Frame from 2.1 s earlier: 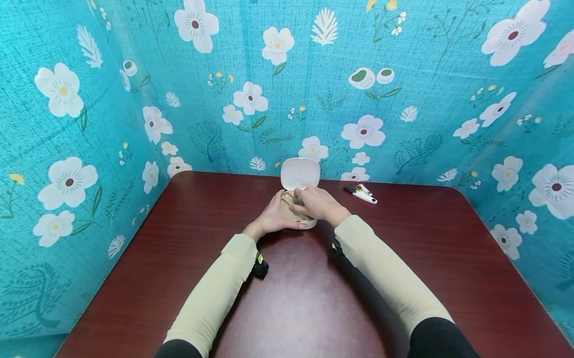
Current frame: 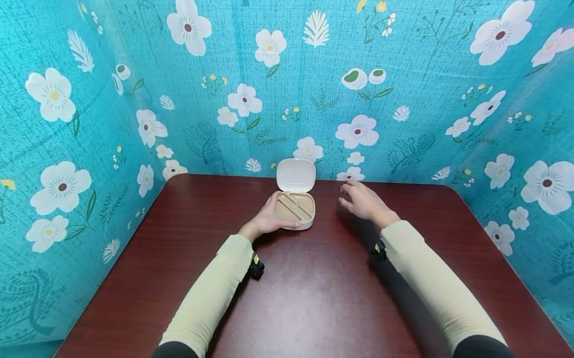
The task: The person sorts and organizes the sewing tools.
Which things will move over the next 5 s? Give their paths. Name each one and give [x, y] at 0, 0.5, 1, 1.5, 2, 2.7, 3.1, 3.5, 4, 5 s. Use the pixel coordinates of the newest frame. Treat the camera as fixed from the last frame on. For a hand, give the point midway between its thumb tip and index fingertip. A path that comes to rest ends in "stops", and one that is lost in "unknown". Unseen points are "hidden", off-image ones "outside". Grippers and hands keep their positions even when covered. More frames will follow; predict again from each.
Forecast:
white thread snips with black cap: [357, 195] [357, 195] [357, 195] [354, 194] [354, 195] [353, 197] [350, 198] [346, 198] [342, 199] [333, 200]
right hand: [345, 196] [356, 194] [361, 196] [362, 197] [362, 200] [363, 204] [358, 204] [355, 203] [352, 203] [344, 204]

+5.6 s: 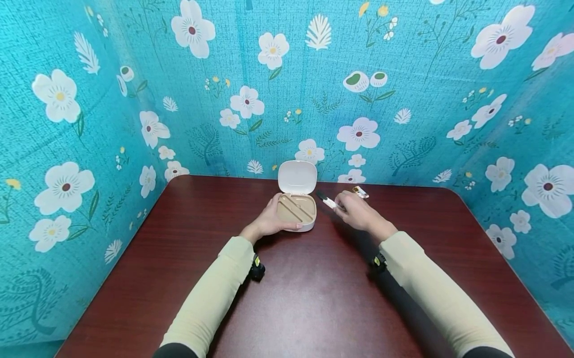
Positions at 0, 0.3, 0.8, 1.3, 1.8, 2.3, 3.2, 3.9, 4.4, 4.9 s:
white thread snips with black cap: [331, 204] [328, 205] [325, 207] [321, 208] [315, 209] [307, 208] [297, 207] stops
right hand: [340, 208] [338, 208] [334, 210] [331, 213] [326, 214] [318, 213] [309, 212] [307, 213] [306, 210] [320, 203]

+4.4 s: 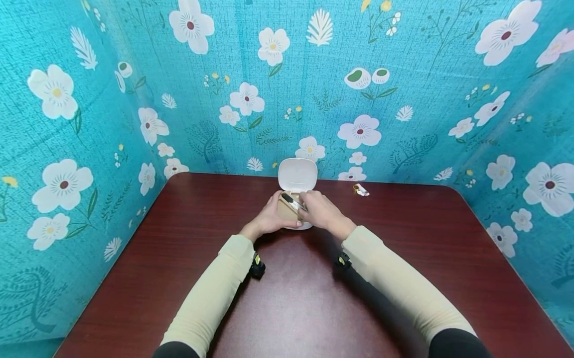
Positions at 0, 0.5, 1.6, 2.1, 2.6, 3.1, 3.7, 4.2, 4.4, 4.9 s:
right hand: [307, 209] [320, 201] [370, 188] [372, 188] [370, 190] [374, 191] [372, 191] [368, 192] [367, 192] [360, 193]

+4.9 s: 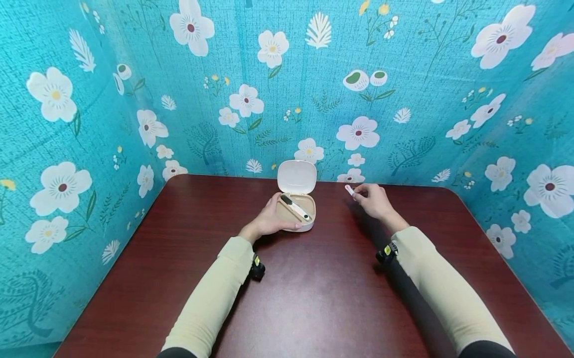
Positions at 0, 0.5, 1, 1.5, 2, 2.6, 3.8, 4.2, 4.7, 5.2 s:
small pink seam ripper: [350, 190] [342, 190] [335, 191] [327, 193] [319, 193] [311, 192] [299, 195] stops
right hand: [359, 194] [351, 195] [344, 196] [336, 196] [328, 197] [319, 196] [309, 199] [309, 200] [315, 195] [337, 192]

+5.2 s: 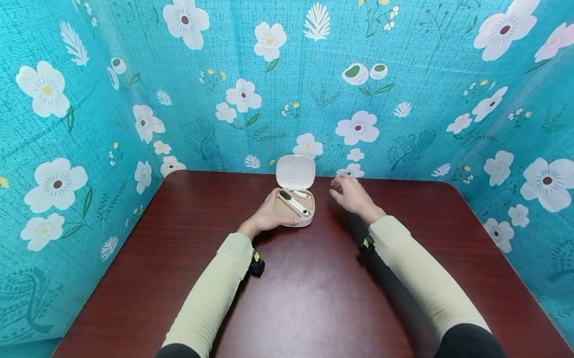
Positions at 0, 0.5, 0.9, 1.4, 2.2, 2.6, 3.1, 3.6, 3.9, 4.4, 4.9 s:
gold thimble ring: [354, 184] [354, 184] [354, 184] [354, 184] [355, 188] [352, 189] [347, 192] [341, 195] [338, 194] [330, 196] [323, 198]
right hand: [336, 188] [349, 186] [358, 185] [359, 188] [358, 189] [354, 190] [351, 191] [346, 193] [342, 192] [335, 193] [327, 197]

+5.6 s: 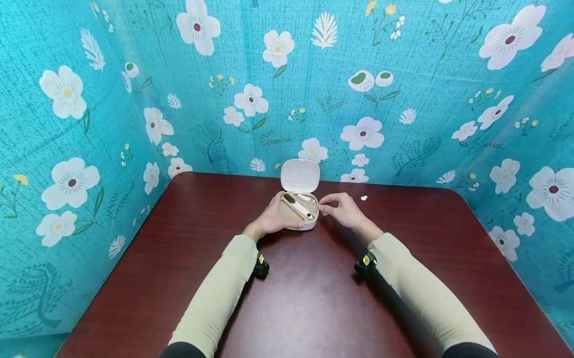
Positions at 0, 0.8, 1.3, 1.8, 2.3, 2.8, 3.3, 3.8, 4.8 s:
gold thimble ring: [319, 206] [295, 204] [285, 204] stops
right hand: [323, 207] [299, 202] [290, 206] [289, 208] [289, 205] [310, 199] [325, 200] [344, 196] [368, 197]

